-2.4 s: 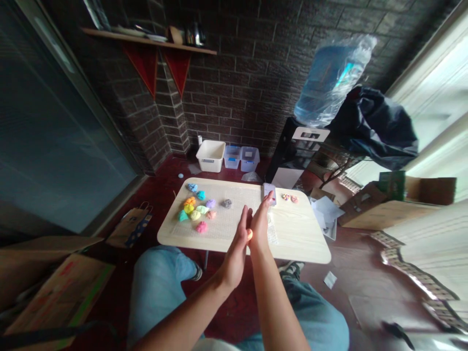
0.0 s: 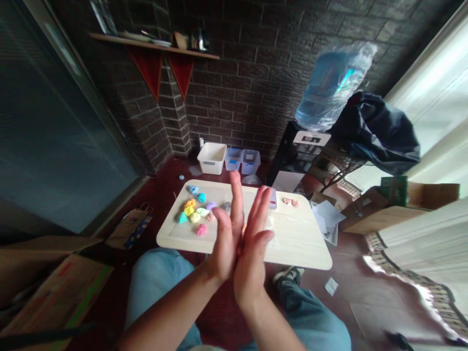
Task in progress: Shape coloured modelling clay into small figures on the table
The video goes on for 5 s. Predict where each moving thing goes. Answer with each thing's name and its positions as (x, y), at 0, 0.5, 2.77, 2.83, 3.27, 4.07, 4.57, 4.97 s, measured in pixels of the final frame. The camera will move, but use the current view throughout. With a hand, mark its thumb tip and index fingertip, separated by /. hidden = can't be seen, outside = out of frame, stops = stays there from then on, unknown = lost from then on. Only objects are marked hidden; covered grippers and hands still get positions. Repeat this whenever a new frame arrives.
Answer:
orange clay piece (rope, then link): (249, 246) (249, 247) hidden hidden hidden (221, 224) (253, 231) (287, 241)
left hand: (211, 211)/(242, 182) (244, 243)/(257, 205) (214, 226)/(242, 205) (210, 226)/(238, 203) unknown
right hand: (267, 227)/(270, 190) (290, 208)/(287, 181) unknown

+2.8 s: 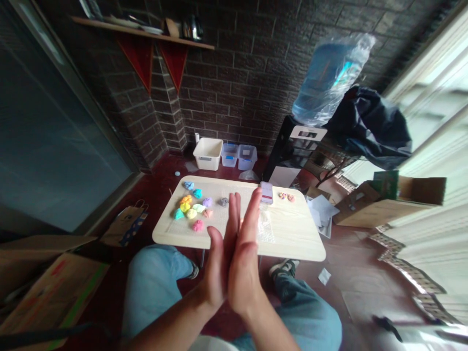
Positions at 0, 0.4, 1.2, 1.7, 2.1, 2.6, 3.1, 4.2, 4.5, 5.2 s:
orange clay piece (rope, then link): hidden hidden (218, 220) (251, 226) (284, 235) (282, 233) (261, 234) (253, 241) (257, 240) (261, 240)
orange clay ring: hidden hidden (244, 225) (244, 225) (244, 225) (246, 226) (240, 230) (245, 236) stops

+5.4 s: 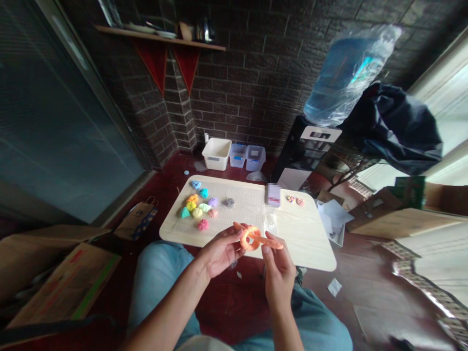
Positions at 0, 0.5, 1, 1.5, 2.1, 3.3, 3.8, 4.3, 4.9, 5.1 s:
orange clay piece (rope, then link): (264, 241) (257, 232) (255, 232) (257, 228) (258, 230) (259, 226) (256, 227) (257, 229) (249, 218) (247, 211)
orange clay ring: (249, 238) (250, 235) (249, 235) (249, 234) (249, 243) (250, 237) (250, 237) (245, 247) (242, 236) (249, 228)
left hand: (244, 231)/(245, 228) (245, 227)/(245, 218) (238, 221)/(242, 209) (243, 220)/(250, 205) (248, 223)/(248, 217) (247, 228)/(262, 218) (246, 227)/(258, 221) (247, 229)/(257, 227) (245, 207)/(246, 205) (241, 206)/(241, 201)
right hand: (265, 245)/(265, 235) (266, 243)/(268, 228) (270, 239)/(277, 217) (270, 235)/(270, 208) (272, 235)/(272, 225) (268, 238)/(260, 221) (267, 239)/(257, 221) (265, 240)/(261, 231) (277, 218)/(269, 206) (263, 224)/(258, 215)

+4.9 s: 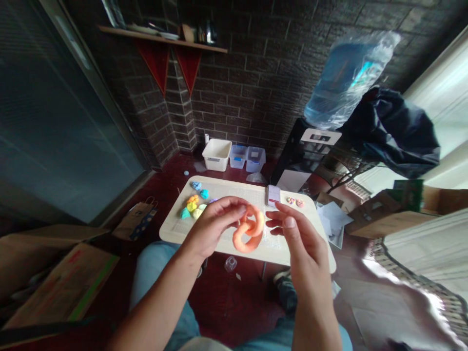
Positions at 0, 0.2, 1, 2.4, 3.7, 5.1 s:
orange clay piece (rope, then link): (252, 219) (250, 213) (247, 218) (250, 230) (255, 229) (246, 226)
orange clay ring: (246, 238) (252, 229) (263, 229) (267, 231) (265, 225) (252, 225)
left hand: (249, 208)/(249, 207) (244, 207)/(244, 203) (236, 214)/(242, 215) (238, 240)/(243, 235) (252, 226)/(251, 217) (246, 222)/(246, 222)
right hand: (281, 220)/(273, 208) (267, 226)/(261, 217) (272, 230)/(266, 215) (275, 243)/(274, 217) (269, 233)/(267, 213) (254, 223)/(253, 223)

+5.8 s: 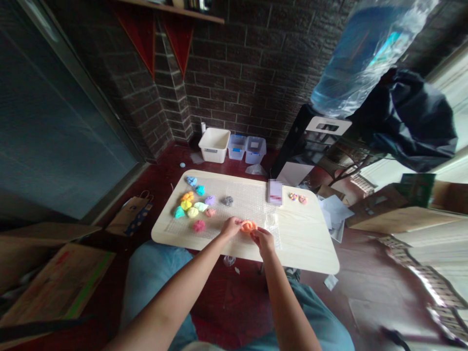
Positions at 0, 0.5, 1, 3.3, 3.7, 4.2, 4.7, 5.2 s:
orange clay piece (rope, then link): (247, 227) (249, 226) (252, 224) hidden (250, 230) (247, 237) stops
orange clay ring: (252, 228) (252, 228) (248, 230) hidden (246, 233) (242, 242) stops
pink clay lump: (199, 226) (199, 226) (199, 226) (200, 226) (210, 230) (204, 238) (221, 259) (237, 273)

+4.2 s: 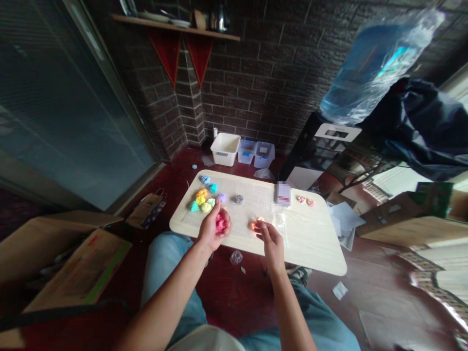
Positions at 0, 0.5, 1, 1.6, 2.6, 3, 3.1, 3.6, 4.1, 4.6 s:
pink clay lump: (221, 223) (236, 240) (250, 252) (262, 246) (246, 248) (231, 246) (227, 242) (222, 247) (218, 240) hidden
left hand: (221, 198)/(225, 219) (240, 214)/(240, 238) (239, 224)/(243, 217) (257, 243)/(258, 234) (245, 237)/(255, 244) (234, 220)/(240, 245) (234, 218)/(234, 241) (237, 223)/(230, 244) (229, 216)/(221, 236) (237, 226)/(254, 222)
right hand: (262, 223)/(256, 223) (260, 222)/(249, 219) (267, 239)/(244, 245) (278, 225)/(260, 241) (244, 252)/(249, 224) (239, 259)/(250, 227) (242, 258)/(249, 230) (250, 250)/(247, 244) (252, 248)/(248, 247) (249, 229)/(248, 228)

